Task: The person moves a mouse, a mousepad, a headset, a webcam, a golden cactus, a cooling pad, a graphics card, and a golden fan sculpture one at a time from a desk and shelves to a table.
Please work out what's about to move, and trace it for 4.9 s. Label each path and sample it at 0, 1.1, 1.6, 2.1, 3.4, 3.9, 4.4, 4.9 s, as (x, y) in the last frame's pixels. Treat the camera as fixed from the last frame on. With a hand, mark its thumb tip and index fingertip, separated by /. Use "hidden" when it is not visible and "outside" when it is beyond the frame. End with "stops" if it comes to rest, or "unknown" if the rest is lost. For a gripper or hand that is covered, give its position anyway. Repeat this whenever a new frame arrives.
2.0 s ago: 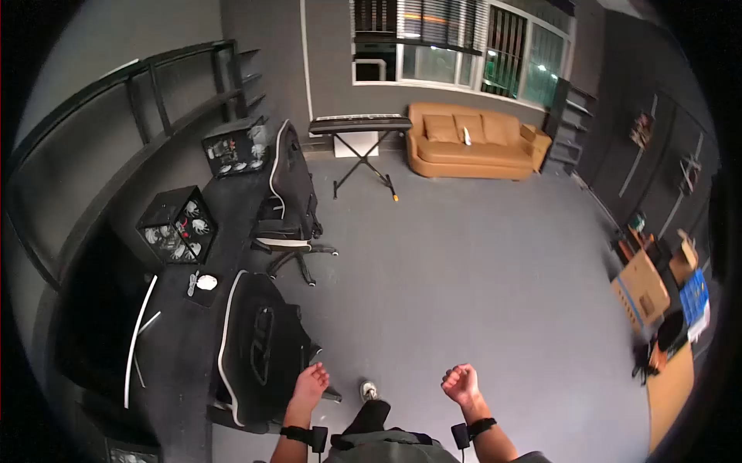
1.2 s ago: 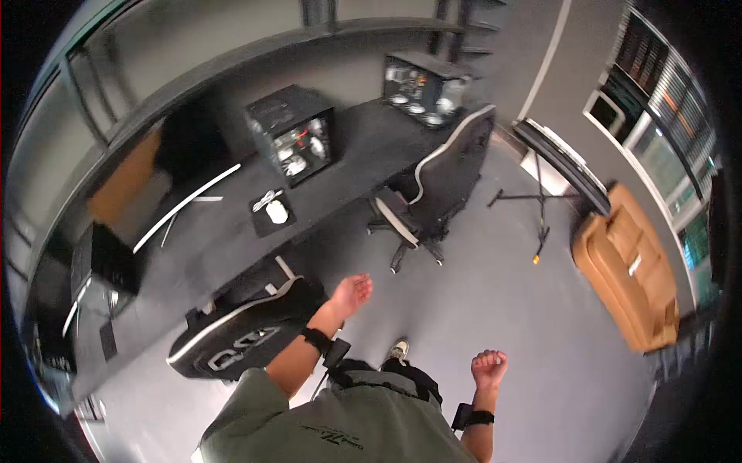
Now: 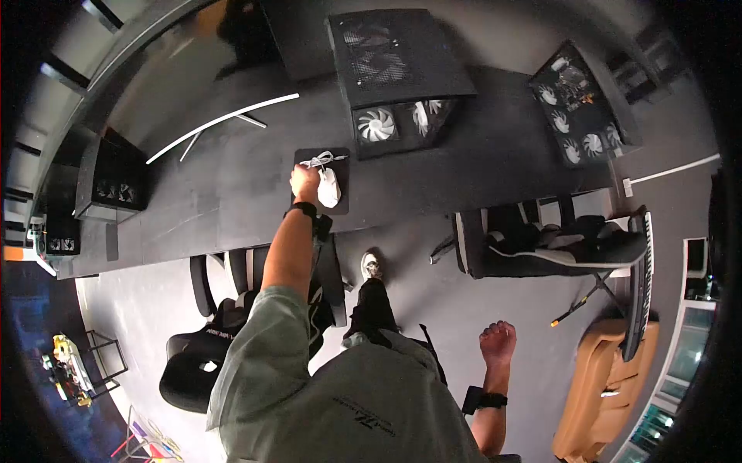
white wired mouse: (328, 189) (333, 193) (415, 289) (390, 369) (196, 440) (157, 421) (128, 407) (109, 392)
left hand: (310, 167)/(305, 167) (324, 180)/(322, 183) (387, 309)/(390, 305) (368, 409)/(365, 395) outside/(195, 460) (155, 437)/(160, 440) (126, 424)/(129, 427) (110, 409)/(111, 408)
right hand: (506, 322)/(503, 329) (494, 267)/(489, 269) (459, 309)/(455, 274) (401, 394)/(382, 384) (183, 444)/(177, 446) (145, 426)/(142, 428) (119, 410)/(115, 409) (99, 394)/(97, 395)

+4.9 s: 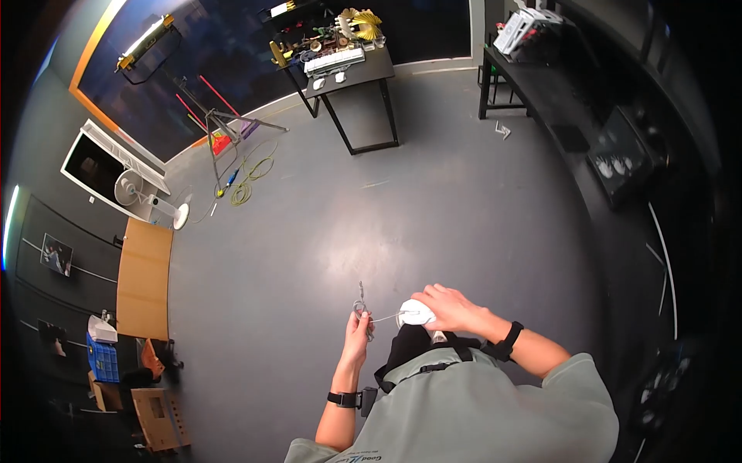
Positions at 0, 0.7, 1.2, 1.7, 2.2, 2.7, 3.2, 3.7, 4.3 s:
white wired mouse: (417, 313) (359, 127) (344, 92) (355, 55) (357, 47) (357, 52) stops
left hand: (367, 313)/(369, 314) (341, 148)/(338, 155) (325, 117)/(327, 120) (339, 80)/(340, 83) (350, 66)/(351, 66) (360, 64)/(361, 64) (358, 62)/(360, 60) (342, 57)/(345, 54) (354, 62)/(357, 62)
right hand: (429, 322)/(417, 300) (374, 154)/(371, 141) (355, 112)/(350, 106) (365, 71)/(362, 68) (363, 60)/(367, 57) (358, 66)/(367, 62) (356, 68)/(365, 65) (354, 69)/(364, 66) (382, 98)/(392, 100)

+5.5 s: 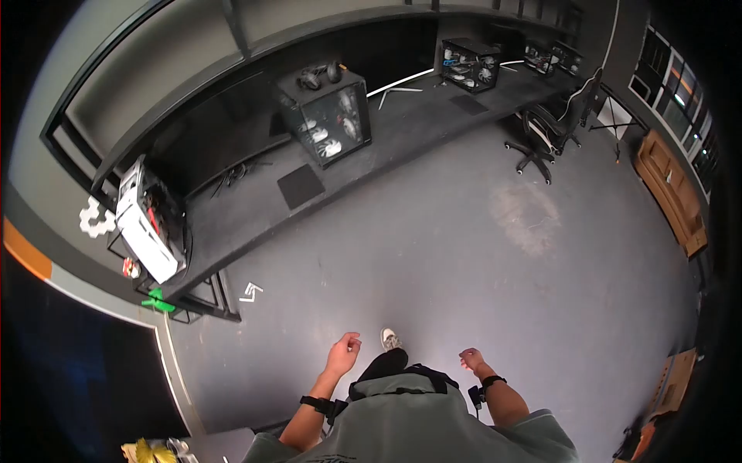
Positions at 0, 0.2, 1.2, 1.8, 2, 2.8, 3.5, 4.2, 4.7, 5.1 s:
black mousepad: (300, 186) (300, 186) (300, 186) (300, 186) (299, 187) (301, 197) (300, 277) (257, 406) (232, 442) (241, 446)
left hand: (357, 344)/(357, 336) (357, 308)/(357, 300) (335, 221)/(334, 220) (292, 203)/(283, 207) (291, 204)/(283, 208) (297, 212)/(291, 211) (313, 303)/(304, 302) (286, 425)/(284, 423) outside outside
right hand: (458, 355)/(461, 355) (461, 334)/(463, 335) (442, 229)/(444, 230) (439, 219)/(441, 221) (432, 215)/(433, 217) (425, 197)/(426, 199) (313, 238)/(321, 249) (258, 386)/(250, 389) (225, 428)/(221, 422) (233, 428)/(230, 428)

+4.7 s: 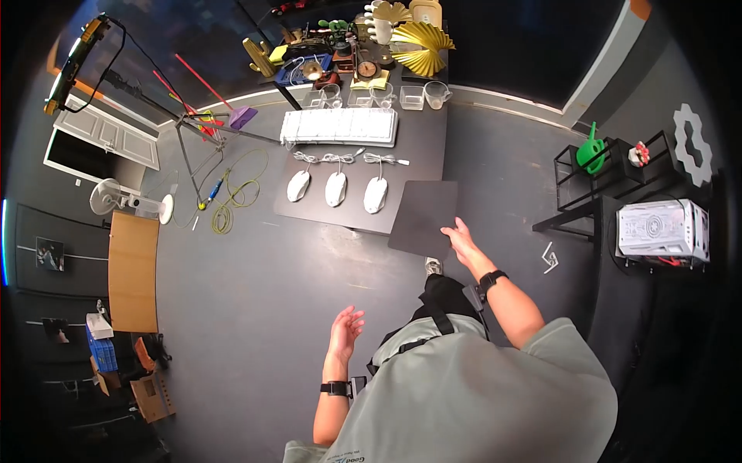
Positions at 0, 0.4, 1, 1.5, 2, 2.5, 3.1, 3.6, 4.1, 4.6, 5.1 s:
black mousepad: (423, 218) (413, 204) stops
left hand: (351, 316)/(353, 307) (347, 295)/(349, 290) (341, 293)/(346, 288) (402, 309)/(408, 305) (436, 413)/(441, 409) outside outside outside outside outside outside
right hand: (444, 227)/(454, 215) (440, 213)/(440, 205) (459, 240)/(464, 238) (456, 421)/(455, 421) outside outside outside outside outside outside outside

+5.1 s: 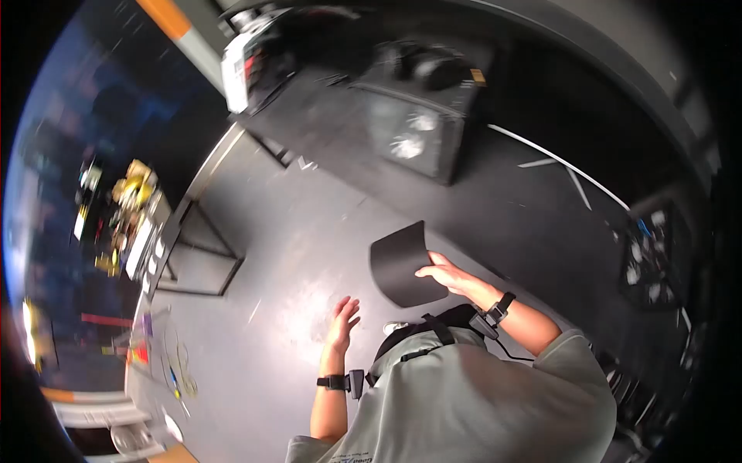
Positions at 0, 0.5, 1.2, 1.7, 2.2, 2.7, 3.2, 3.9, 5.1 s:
black mousepad: (406, 266) (286, 299) (201, 269) (185, 244) (161, 229) (177, 234) (177, 235) hidden hidden
left hand: (348, 302)/(350, 297) (274, 320)/(270, 315) (198, 289)/(197, 287) (163, 284)/(168, 282) (154, 297)/(159, 298) (153, 286)/(158, 288) (162, 296)/(166, 299) (264, 342)/(270, 344) (486, 401)/(483, 403)
right hand: (421, 274)/(411, 260) (295, 297)/(292, 293) (200, 256)/(198, 259) (185, 235)/(187, 229) (161, 223)/(163, 218) (183, 224)/(183, 221) (181, 226)/(182, 221) (222, 317)/(225, 317) (385, 456)/(384, 453)

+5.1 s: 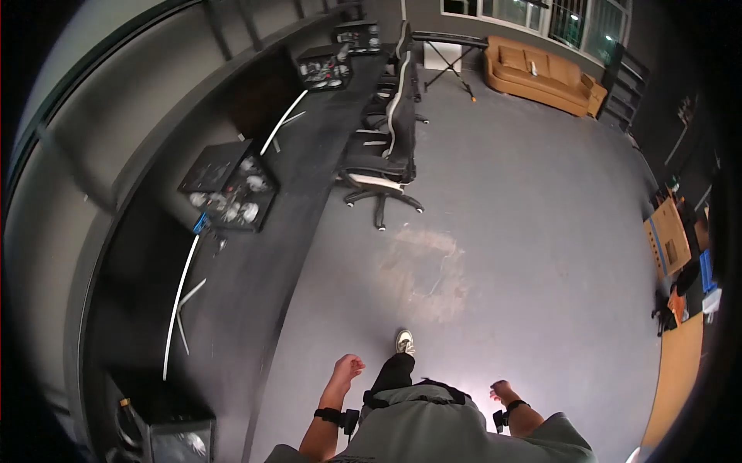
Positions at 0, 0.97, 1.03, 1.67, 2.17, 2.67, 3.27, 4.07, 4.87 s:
black mousepad: hidden hidden hidden (344, 100) (344, 100) (344, 100) (344, 100) (356, 100) (417, 69)
left hand: (355, 358)/(358, 359) (443, 158)/(445, 162) (445, 152)/(447, 157) (451, 90)/(452, 94) (439, 75)/(440, 77) (404, 90)/(405, 92) (346, 100)/(343, 103) (362, 101)/(361, 105) (424, 69)/(421, 70)
right hand: (488, 383)/(487, 385) (524, 229)/(523, 230) (525, 202)/(525, 203) (515, 172)/(514, 176) (502, 133)/(503, 134) (469, 93)/(469, 95) (460, 82)/(460, 85) (434, 79)/(434, 81) (415, 65)/(413, 70)

